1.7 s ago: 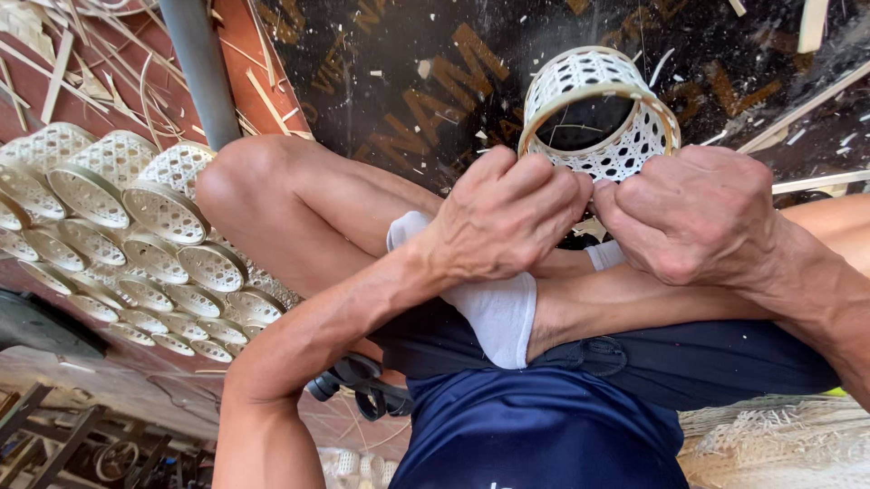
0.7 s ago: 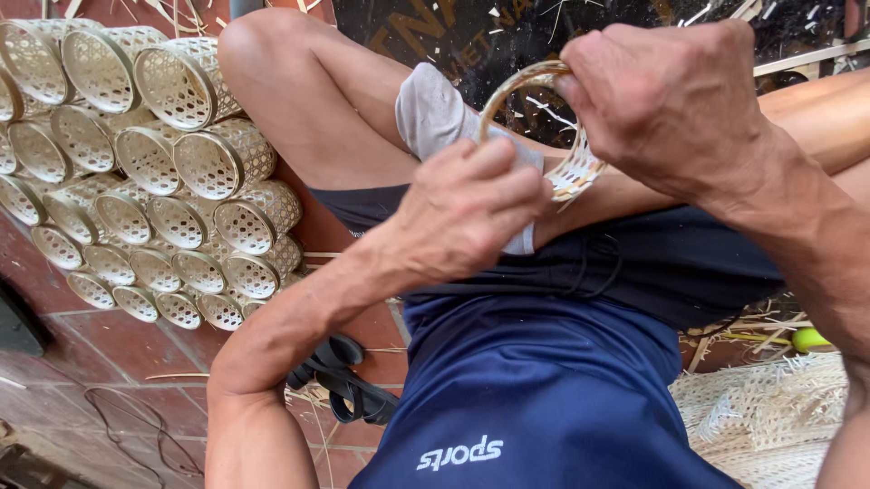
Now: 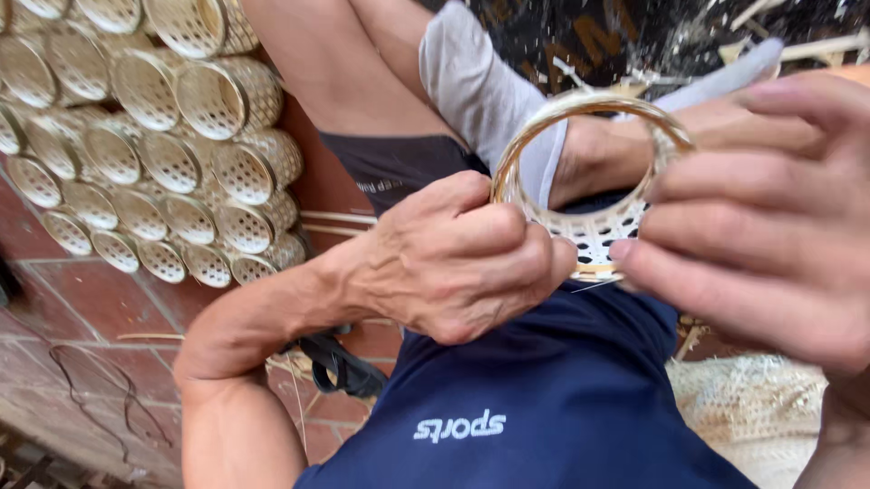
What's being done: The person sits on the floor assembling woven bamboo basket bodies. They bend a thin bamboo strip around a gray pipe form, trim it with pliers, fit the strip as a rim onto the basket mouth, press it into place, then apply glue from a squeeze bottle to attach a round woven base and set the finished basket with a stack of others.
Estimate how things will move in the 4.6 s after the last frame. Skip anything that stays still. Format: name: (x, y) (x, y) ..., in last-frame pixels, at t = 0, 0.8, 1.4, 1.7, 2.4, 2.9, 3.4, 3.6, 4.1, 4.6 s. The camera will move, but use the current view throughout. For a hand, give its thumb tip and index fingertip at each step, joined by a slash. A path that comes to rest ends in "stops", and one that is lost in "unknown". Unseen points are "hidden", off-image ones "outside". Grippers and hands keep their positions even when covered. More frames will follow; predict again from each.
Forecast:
woven bamboo basket body: (591, 190) (621, 255) (579, 227) (574, 218) (571, 209) (572, 206) (571, 206) (572, 207) stops
curved bamboo rim strip: (591, 103) (628, 306) (581, 223) (576, 201) (574, 198) (574, 197) (573, 200) (573, 200) (581, 201) (584, 195)
left hand: (527, 272)/(560, 239) (543, 340)/(540, 318) (533, 312)/(554, 284) (523, 290)/(545, 255) (519, 282)/(521, 262) (523, 268)/(517, 257) (529, 254)/(520, 253) (531, 245)/(513, 258) (529, 252)/(529, 255) (524, 268)/(541, 257)
right hand: (639, 275)/(631, 262) (643, 356)/(641, 326) (607, 301)/(598, 274) (593, 282)/(590, 266) (606, 264)/(606, 246) (606, 254)/(621, 250) (604, 253)/(628, 256) (608, 264)/(633, 265) (604, 269)/(614, 259) (602, 286)/(614, 280)

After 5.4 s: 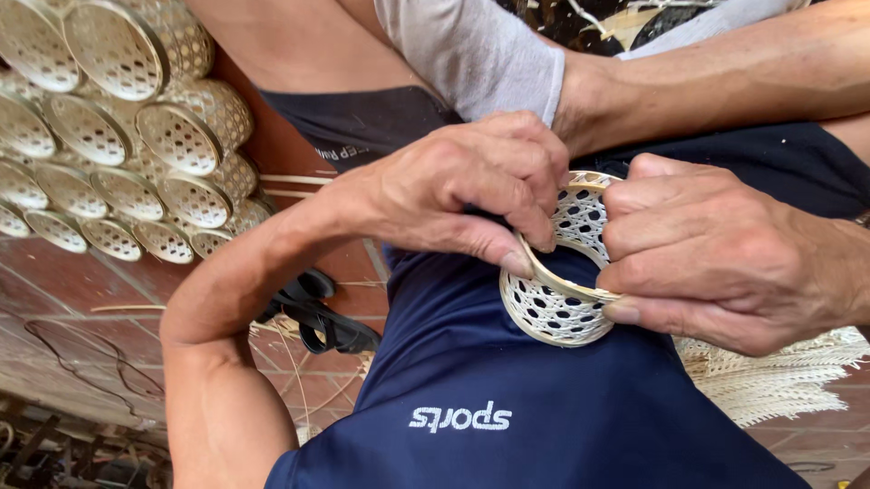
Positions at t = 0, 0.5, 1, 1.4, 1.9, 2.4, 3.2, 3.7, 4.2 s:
woven bamboo basket body: (564, 265) (569, 278) (547, 227) outside outside outside outside stops
curved bamboo rim strip: (564, 285) (587, 282) (619, 141) outside outside outside hidden hidden hidden
left hand: (516, 275)/(540, 247) (532, 267)/(541, 256) (515, 180)/(528, 167) outside outside outside outside outside outside
right hand: (609, 320)/(607, 298) (637, 320)/(617, 282) (687, 120)/(668, 89) outside outside outside outside outside outside

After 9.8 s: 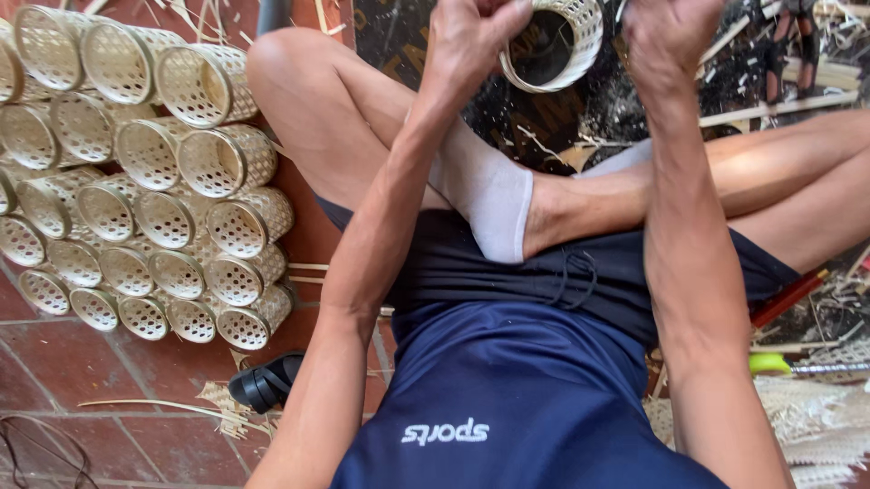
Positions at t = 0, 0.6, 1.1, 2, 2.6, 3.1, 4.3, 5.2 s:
woven bamboo basket body: (552, 41) (550, 19) (576, 25) (612, 11) (603, 23) (598, 28) (601, 47) (592, 38)
curved bamboo rim strip: hidden hidden hidden (635, 41) outside outside hidden hidden
left hand: (524, 2)/outside (513, 45)/(504, 57) (532, 30)/(524, 54) (554, 89)/(566, 69) (554, 89)/(578, 67) (548, 67)/(551, 65) (547, 79)/(547, 73) (546, 96)/(537, 88)
right hand: outside outside outside (681, 115)/(684, 99) (603, 98)/(602, 87) (603, 95)/(601, 86) (599, 93)/(605, 90) (590, 71)/(597, 80)

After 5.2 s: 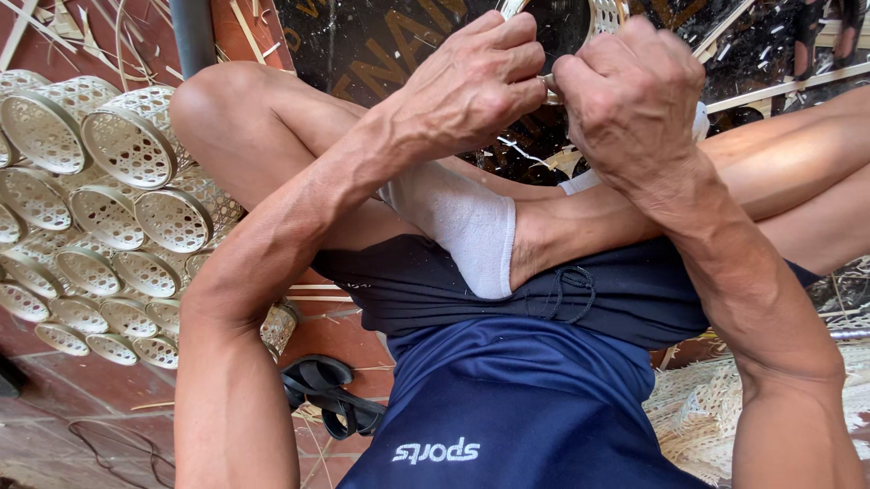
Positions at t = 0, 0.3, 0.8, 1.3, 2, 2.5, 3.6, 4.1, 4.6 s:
woven bamboo basket body: (571, 34) (563, 31) (572, 31) (572, 35) (566, 37) (552, 72) (492, 246) (588, 34) (588, 53)
curved bamboo rim strip: hidden hidden hidden hidden (574, 1) (551, 19) (523, 198) hidden hidden
left hand: (523, 106)/(511, 99) (519, 107)/(514, 99) (523, 104)/(513, 98) (529, 106)/(533, 97) (526, 127)/(543, 104) (519, 148)/(547, 127) (469, 321)/(493, 288) (560, 97)/(580, 76) (534, 90)/(563, 75)
right hand: (571, 76)/(580, 87) (567, 86)/(570, 86) (578, 95)/(575, 98) (557, 84)/(579, 85) (580, 109)/(585, 101) (562, 51)/(587, 24) (568, 181)/(561, 163) unknown

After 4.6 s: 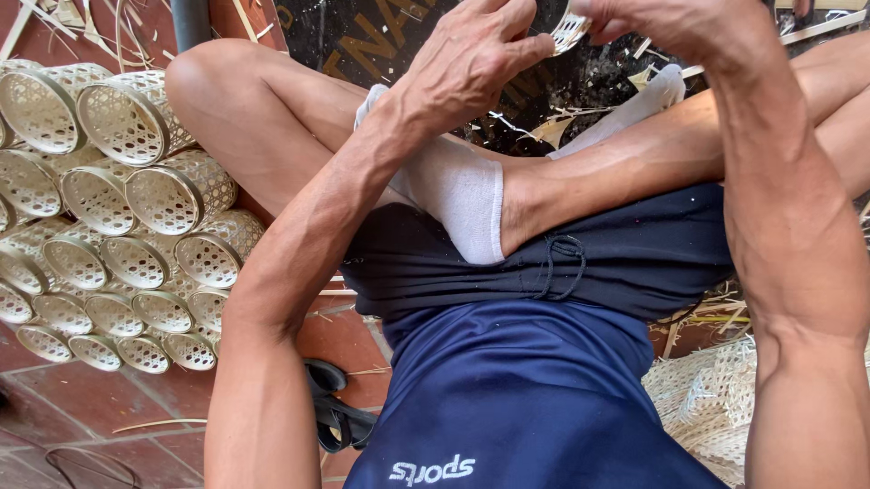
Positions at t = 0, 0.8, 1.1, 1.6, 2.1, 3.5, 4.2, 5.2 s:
woven bamboo basket body: (564, 20) (452, 183) (454, 176) (456, 183) (464, 191) (463, 180) (462, 179) (467, 171)
curved bamboo rim strip: hidden (444, 154) (442, 146) (457, 172) (474, 207) (469, 190) (465, 178) (454, 122)
left hand: (515, 59)/(542, 42) (439, 284)/(457, 243) (437, 277)/(452, 228) (433, 286)/(447, 235) (445, 279)/(442, 242) (441, 272)/(445, 239) (438, 271)/(444, 233) (420, 233)/(420, 218)

